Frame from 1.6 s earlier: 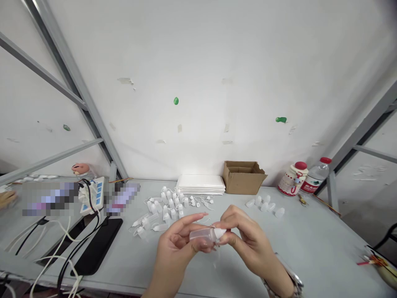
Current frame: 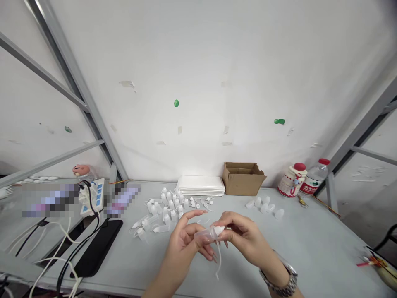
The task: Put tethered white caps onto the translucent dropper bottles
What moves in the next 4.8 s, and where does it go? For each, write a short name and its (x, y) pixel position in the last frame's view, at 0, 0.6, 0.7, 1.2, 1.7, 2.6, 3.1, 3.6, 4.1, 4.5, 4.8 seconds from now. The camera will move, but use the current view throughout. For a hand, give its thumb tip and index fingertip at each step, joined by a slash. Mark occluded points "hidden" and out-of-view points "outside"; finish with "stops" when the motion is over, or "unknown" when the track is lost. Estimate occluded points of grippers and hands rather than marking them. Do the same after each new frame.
translucent dropper bottle: (203, 238) (204, 237) (205, 234) (205, 237) (205, 230) (206, 230) (208, 233) (190, 219) (199, 229) (195, 236) (194, 226)
white needle cap with tether: (217, 232) (219, 228) (218, 223) (220, 231) (218, 223) (218, 224) (219, 227) (196, 206) (207, 219) (207, 225) (201, 214)
left hand: (210, 231)/(204, 214) (211, 237)/(213, 221) (209, 237)/(214, 220) (208, 232)/(207, 210) (207, 230)/(202, 208) (208, 231)/(200, 206) (204, 237)/(208, 214) (190, 216)/(196, 215) (200, 224)/(205, 220) (197, 234)/(200, 224) (192, 220)/(198, 222)
right hand: (219, 232)/(215, 230) (218, 227)/(218, 233) (219, 224)/(215, 226) (218, 230)/(218, 233) (222, 227)/(214, 217) (219, 220)/(217, 227) (216, 221)/(222, 237) (229, 224)/(220, 214) (232, 225)/(222, 219) (238, 216)/(227, 212) (216, 245)/(215, 224)

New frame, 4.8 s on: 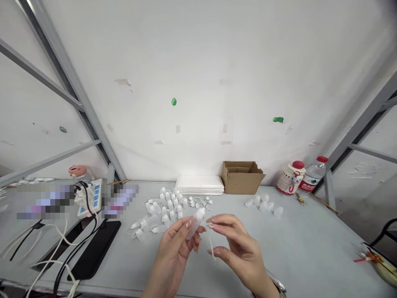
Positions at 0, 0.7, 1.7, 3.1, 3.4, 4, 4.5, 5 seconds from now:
translucent dropper bottle: (193, 226) (202, 240) (200, 246) (200, 246) (200, 252) stops
white needle cap with tether: (200, 214) (211, 229) (211, 233) (211, 234) (213, 240) stops
left hand: (191, 220)/(197, 222) (205, 234)/(209, 234) (201, 241)/(207, 239) (203, 240)/(207, 239) (208, 248)/(209, 245) (207, 246)/(208, 246) (208, 245)/(209, 246) (209, 251)/(207, 245)
right hand: (216, 245)/(214, 223) (235, 215)/(227, 207) (235, 215)/(231, 208) (235, 215)/(234, 223) (230, 218)/(230, 228) (226, 222)/(228, 230) (227, 223)/(229, 232) (226, 225)/(228, 232)

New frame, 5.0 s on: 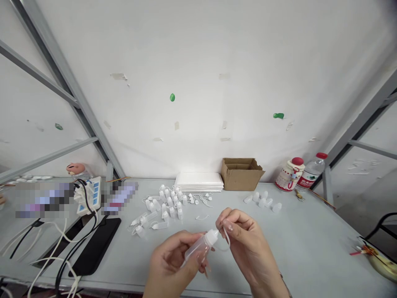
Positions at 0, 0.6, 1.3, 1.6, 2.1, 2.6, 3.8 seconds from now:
left hand: (209, 248)/(207, 242) (202, 254)/(204, 239) (201, 249)/(200, 236) (201, 250)/(201, 236) (202, 251)/(201, 236) (200, 252)/(199, 234) (194, 252)/(202, 232)
right hand: (225, 223)/(228, 229) (220, 232)/(223, 234) (222, 218)/(221, 228) (221, 220)/(220, 226) (227, 217)/(226, 225) (222, 221)/(224, 231) (219, 226)/(220, 234)

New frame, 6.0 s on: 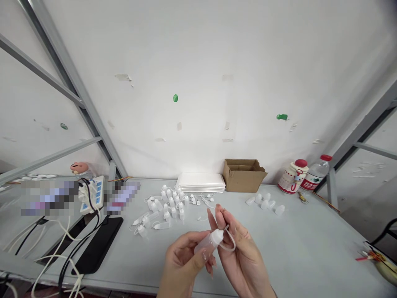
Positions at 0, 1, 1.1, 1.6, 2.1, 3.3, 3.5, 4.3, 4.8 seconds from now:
translucent dropper bottle: (205, 248) (157, 248) (149, 248) (152, 236) (158, 232) stops
white needle cap with tether: (217, 237) (163, 238) (155, 240) (155, 229) stops
translucent dropper bottle: (280, 209) (280, 209) (280, 209) (280, 209) (280, 209) (269, 215) (267, 215) (210, 234) (209, 233)
left hand: (211, 247)/(212, 236) (167, 241)/(166, 236) (160, 241)/(157, 238) (162, 230)/(155, 226) (192, 255)/(193, 244) (196, 226)/(202, 227) (198, 225)/(201, 226) (205, 215)/(204, 220) (206, 214)/(205, 216)
right hand: (230, 225)/(223, 213) (219, 234)/(215, 226) (223, 232)/(221, 224) (225, 226)/(224, 223) (261, 220)/(263, 214) unknown

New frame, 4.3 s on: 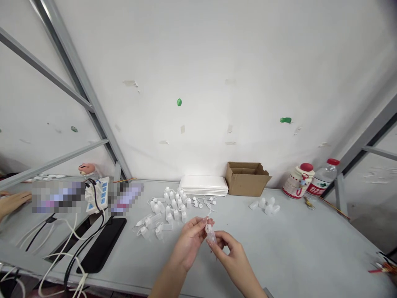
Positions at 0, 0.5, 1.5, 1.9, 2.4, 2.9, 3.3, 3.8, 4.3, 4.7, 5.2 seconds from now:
translucent dropper bottle: (212, 238) (210, 237) (213, 237) (212, 238) (211, 239) (214, 244) (215, 244) (215, 246) (213, 246) (218, 247) (221, 270)
thin white tether strap: (208, 222) (207, 219) (209, 216) (207, 213) (202, 216) (200, 225) (199, 226) (197, 228) (200, 228) (200, 229) (197, 242)
left hand: (207, 219)/(206, 223) (208, 217)/(207, 219) (205, 228)/(214, 215) (207, 228)/(214, 215) (209, 229)/(216, 219) (205, 230)/(215, 225) (205, 230)/(216, 224) (200, 237)/(217, 223) (204, 230)/(220, 225) (204, 234)/(219, 226) (197, 241)/(215, 222)
right hand: (209, 240)/(207, 238) (208, 241)/(207, 239) (210, 243)/(206, 239) (208, 242)/(203, 240) (208, 246)/(205, 238) (216, 242)/(204, 249) (218, 244)/(204, 249) (220, 245)/(202, 253) (216, 245)/(202, 254) (223, 246)/(204, 253) (229, 264)/(205, 277)

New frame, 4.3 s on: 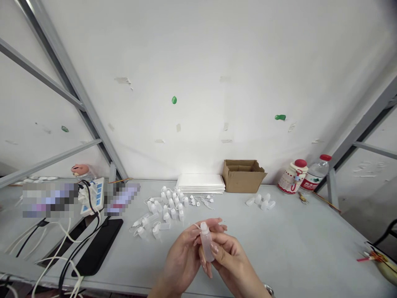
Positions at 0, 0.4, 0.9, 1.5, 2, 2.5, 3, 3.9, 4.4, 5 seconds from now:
translucent dropper bottle: (207, 244) (211, 245) (215, 267) (210, 272) (209, 271) (214, 251) (210, 239) (205, 241) (208, 241) (212, 234)
thin white tether strap: (196, 226) (197, 227) (193, 241) (187, 242) (186, 240) (188, 238) (193, 243) (177, 236) (186, 231) (201, 211)
left hand: (200, 228)/(217, 222) (201, 232)/(215, 224) (193, 240)/(211, 219) (197, 248)/(207, 225) (198, 246)/(206, 226) (191, 249)/(204, 220) (193, 239)/(200, 217) (192, 232)/(202, 223) (192, 236)/(202, 220) (193, 235)/(204, 213)
right hand: (213, 243)/(199, 251) (219, 244)/(200, 251) (225, 261)/(202, 275) (219, 272)/(199, 280) (218, 270)/(200, 280) (209, 261)/(210, 251) (214, 252)/(214, 236) (212, 251)/(208, 238) (209, 252)/(212, 239) (215, 236)/(209, 239)

